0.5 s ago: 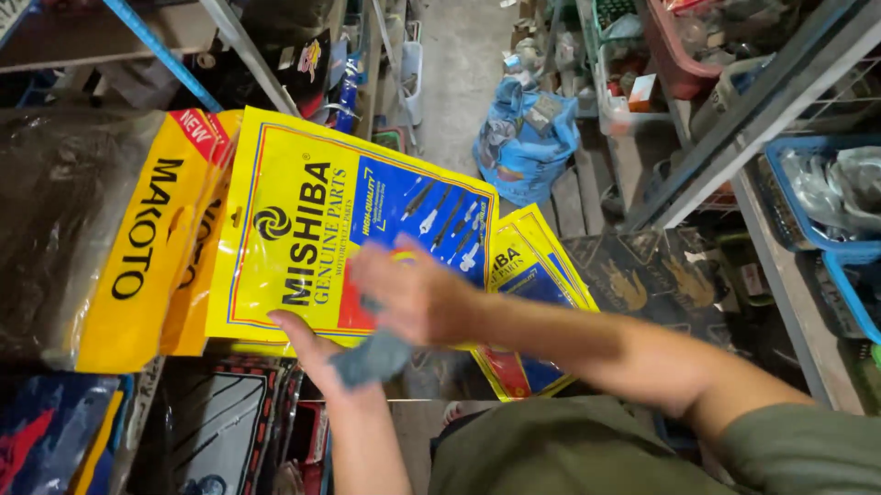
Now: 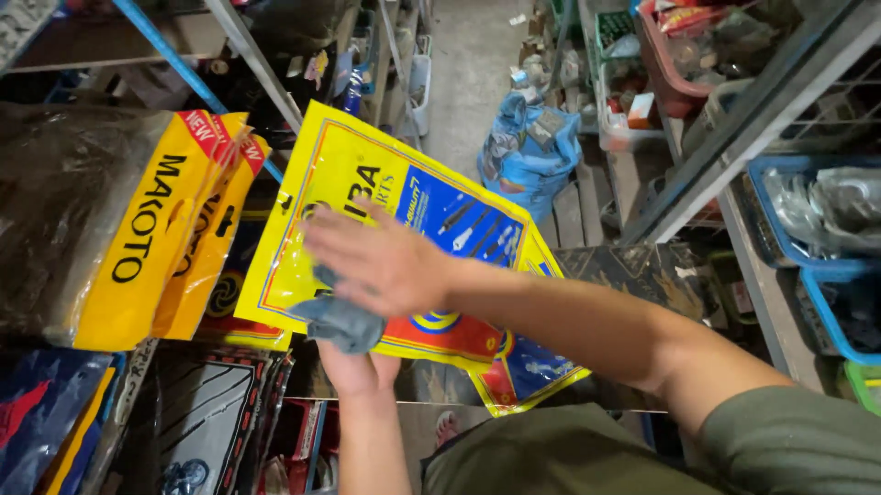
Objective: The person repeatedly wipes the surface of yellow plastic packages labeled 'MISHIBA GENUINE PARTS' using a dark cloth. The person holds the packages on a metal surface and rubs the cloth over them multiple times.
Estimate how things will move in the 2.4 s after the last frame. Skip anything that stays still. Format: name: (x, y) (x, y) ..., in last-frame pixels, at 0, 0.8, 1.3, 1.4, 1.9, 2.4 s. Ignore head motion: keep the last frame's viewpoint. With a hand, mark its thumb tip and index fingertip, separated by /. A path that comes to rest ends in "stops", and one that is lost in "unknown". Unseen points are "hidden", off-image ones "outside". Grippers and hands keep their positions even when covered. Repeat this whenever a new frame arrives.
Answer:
yellow Mishiba parts package: (392, 250) (367, 272) (393, 293) (397, 288) (387, 296) (372, 284)
dark grey cloth: (339, 315) (293, 323) (311, 262) (289, 341) (331, 217) (367, 305)
left hand: (308, 304)/(340, 265) (272, 336)/(306, 290) (299, 334)/(334, 296) (300, 333)/(330, 299) (289, 341)/(320, 301) (272, 337)/(306, 295)
right hand: (336, 280)/(306, 235) (303, 318)/(272, 280) (323, 259)/(302, 234) (306, 328)/(277, 305) (345, 212)/(333, 187) (378, 297)/(361, 267)

